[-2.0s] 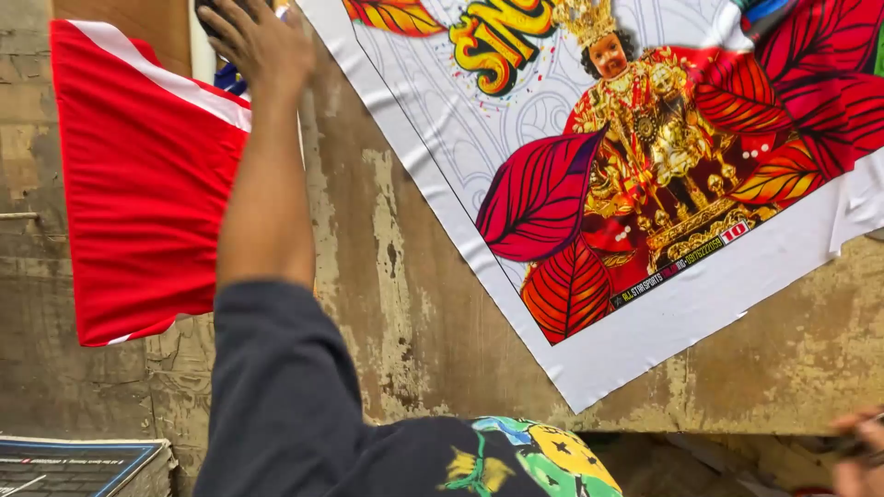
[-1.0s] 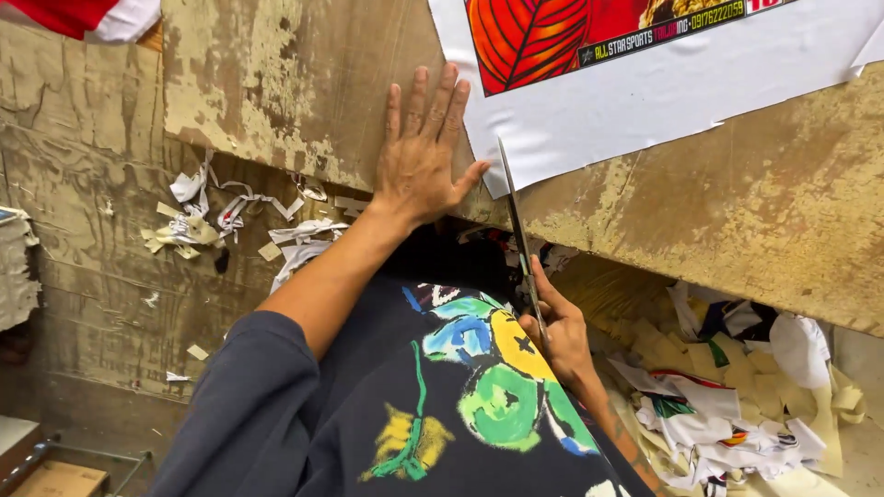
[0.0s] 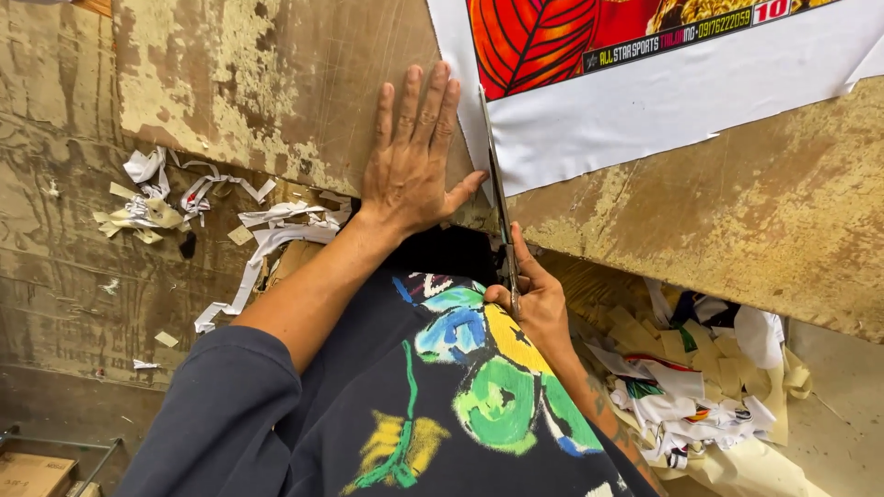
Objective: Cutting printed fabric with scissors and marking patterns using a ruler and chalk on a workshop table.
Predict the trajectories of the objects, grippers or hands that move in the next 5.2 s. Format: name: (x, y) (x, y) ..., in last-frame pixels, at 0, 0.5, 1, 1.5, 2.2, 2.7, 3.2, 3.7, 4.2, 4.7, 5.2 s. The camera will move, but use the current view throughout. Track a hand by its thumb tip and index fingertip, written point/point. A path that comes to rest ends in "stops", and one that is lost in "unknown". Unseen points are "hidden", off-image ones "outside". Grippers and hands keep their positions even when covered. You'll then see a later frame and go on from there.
large tailor's scissors: (501, 207) (494, 164) (485, 111) (477, 29) outside outside outside outside outside hidden (525, 98)
colorful printed fabric sheet: (649, 69) (657, 40) outside outside outside outside outside outside outside outside outside
left hand: (490, 173)/(453, 83) (488, 170)/(456, 77) (453, 69)/outside (455, 3)/outside outside outside outside outside outside outside outside
right hand: (482, 288)/(514, 227) (476, 254)/(509, 188) (462, 192)/(499, 128) (449, 117)/(492, 46) outside outside outside outside outside unknown

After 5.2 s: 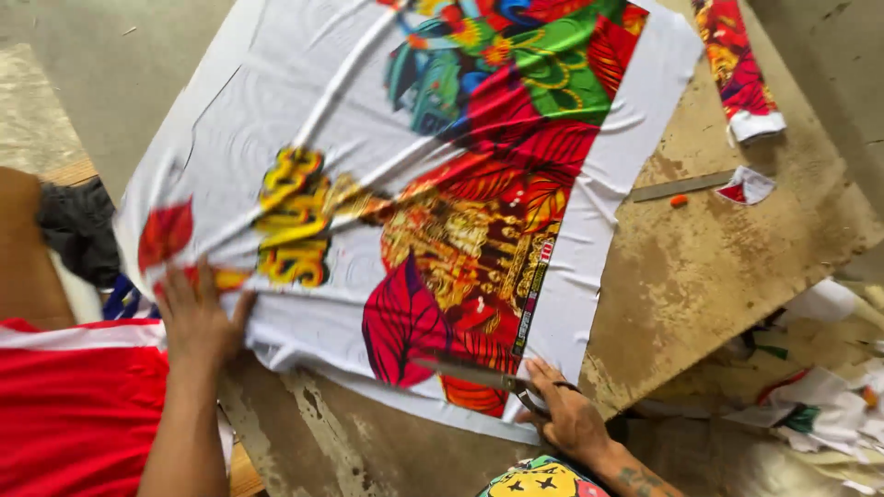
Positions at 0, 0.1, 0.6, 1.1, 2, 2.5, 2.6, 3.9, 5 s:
large tailor's scissors: (497, 380) (519, 388) (576, 365) (619, 290) (708, 415) (652, 401) (648, 397) (610, 340) (548, 254)
colorful printed fabric sheet: (421, 186) (411, 205) (393, 282) (422, 315) (480, 382) (510, 407) (512, 408) (459, 364) (398, 317)
left hand: (250, 295)/(199, 260) (260, 384)/(210, 382) (405, 189)/(371, 152) unknown
right hand: (521, 413)/(530, 364) (548, 421)/(554, 368) (602, 401)/(609, 350) (601, 327)/(636, 294) (746, 490)/(729, 424) (694, 472)/(672, 419) (689, 469)/(669, 417) (632, 395)/(621, 349) (558, 290)/(551, 258)

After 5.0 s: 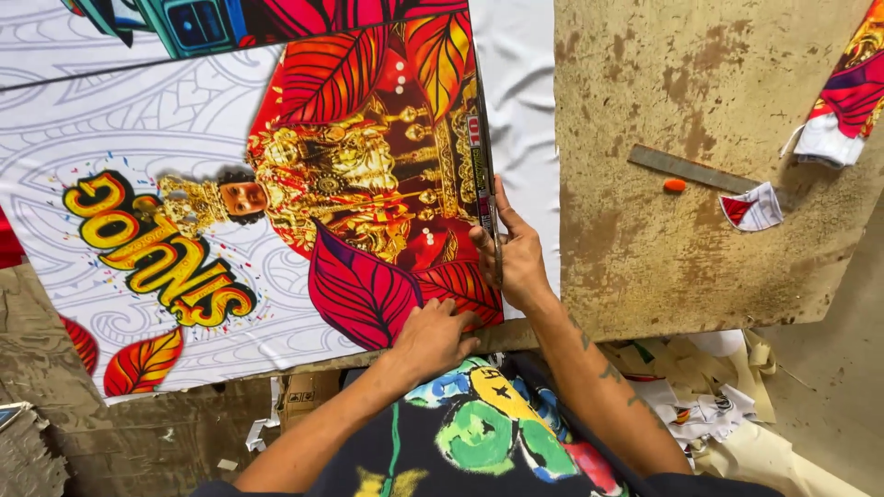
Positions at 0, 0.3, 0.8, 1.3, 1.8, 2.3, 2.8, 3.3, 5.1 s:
large tailor's scissors: (489, 173) (483, 127) (477, 58) outside outside outside outside outside outside
colorful printed fabric sheet: (276, 152) (263, 139) (248, 108) (235, 94) (224, 76) (220, 69) (223, 73) (218, 72) hidden
wide white fabric strip: hidden hidden hidden (449, 54) (449, 54) (449, 54) (449, 54) outside (713, 130)
left hand: (479, 340)/(473, 324) (478, 340)/(473, 324) (477, 330)/(478, 313) (479, 318)/(481, 303) (472, 305)/(476, 305) (470, 296)/(466, 308) (475, 292)/(460, 309) (462, 287)/(470, 269) unknown
right hand: (471, 223)/(492, 179) (460, 164)/(483, 127) (478, 107)/(489, 67) (452, 7)/outside outside outside outside outside (620, 50)/(681, 31)

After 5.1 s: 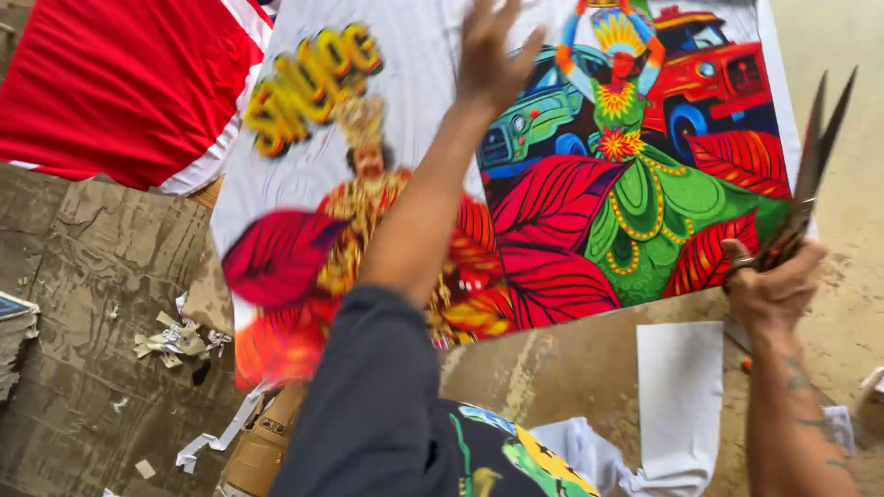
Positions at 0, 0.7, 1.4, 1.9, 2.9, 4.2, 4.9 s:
large tailor's scissors: (808, 186) (722, 349) (616, 322) (622, 316) (589, 222) (554, 100) (531, 12)
colorful printed fabric sheet: hidden (565, 181) (573, 215) (569, 208) (559, 172) (553, 115) (554, 80)
right hand: (728, 238)/(786, 244) (729, 435)/(739, 369) (628, 417)/(635, 354) (627, 401)/(638, 335) (579, 285)/(597, 234) (540, 145)/(559, 110) (516, 49)/(534, 33)

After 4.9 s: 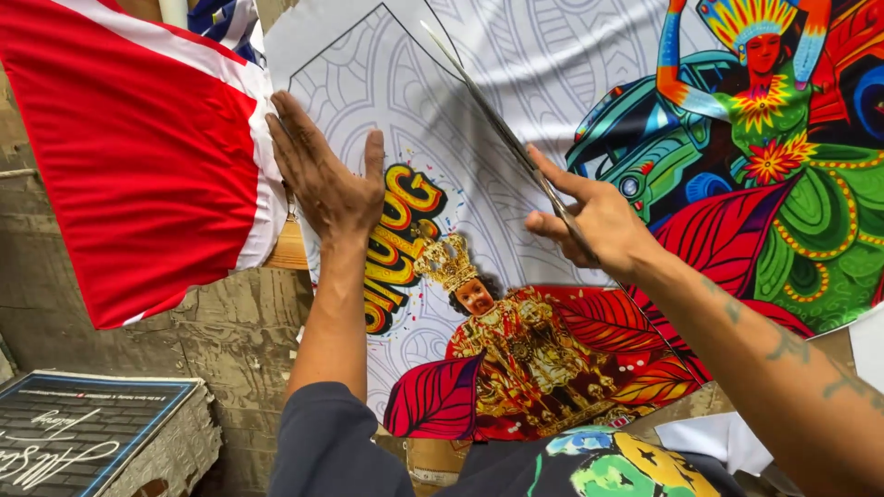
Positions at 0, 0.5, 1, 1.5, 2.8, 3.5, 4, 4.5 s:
large tailor's scissors: (525, 155) (479, 85) (495, 148) (864, 394) (706, 476) (708, 464) (707, 452) (708, 424)
colorful printed fabric sheet: (573, 207) (580, 196) (556, 190) (707, 190) (575, 434) (581, 425) (579, 421) (573, 400)
Santo Niño printed fabric panel: hidden hidden hidden (338, 225) (348, 356) stops
left hand: (377, 135)/(286, 103) (400, 129)/(300, 90) (358, 99)/(274, 45) (639, 357)/(621, 319) (646, 462)/(659, 455) (650, 465)/(661, 453) (676, 470)/(692, 461) (677, 475)/(691, 459)
right hand: (528, 227)/(534, 157) (481, 141)/(497, 86) (497, 237)/(520, 162) (801, 425)/(861, 426) outside/(709, 486) outside/(706, 466) outside/(708, 456) (682, 480)/(708, 431)

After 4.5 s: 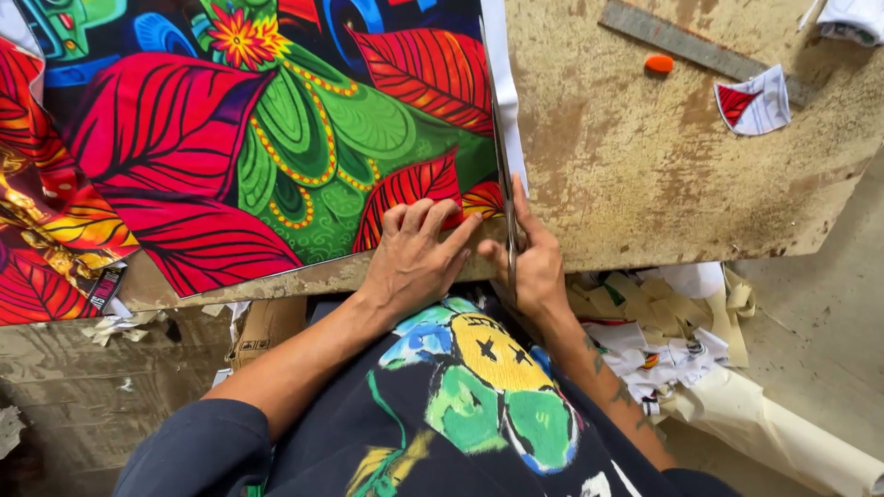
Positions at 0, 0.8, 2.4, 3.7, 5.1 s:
large tailor's scissors: (504, 173) (489, 112) outside outside (577, 299)
colorful printed fabric sheet: (283, 138) (251, 79) (255, 36) outside hidden
left hand: (467, 254)/(478, 218) (456, 259)/(469, 223) outside outside unknown
right hand: (473, 258)/(511, 193) (447, 178)/(491, 113) outside outside (531, 328)/(599, 312)

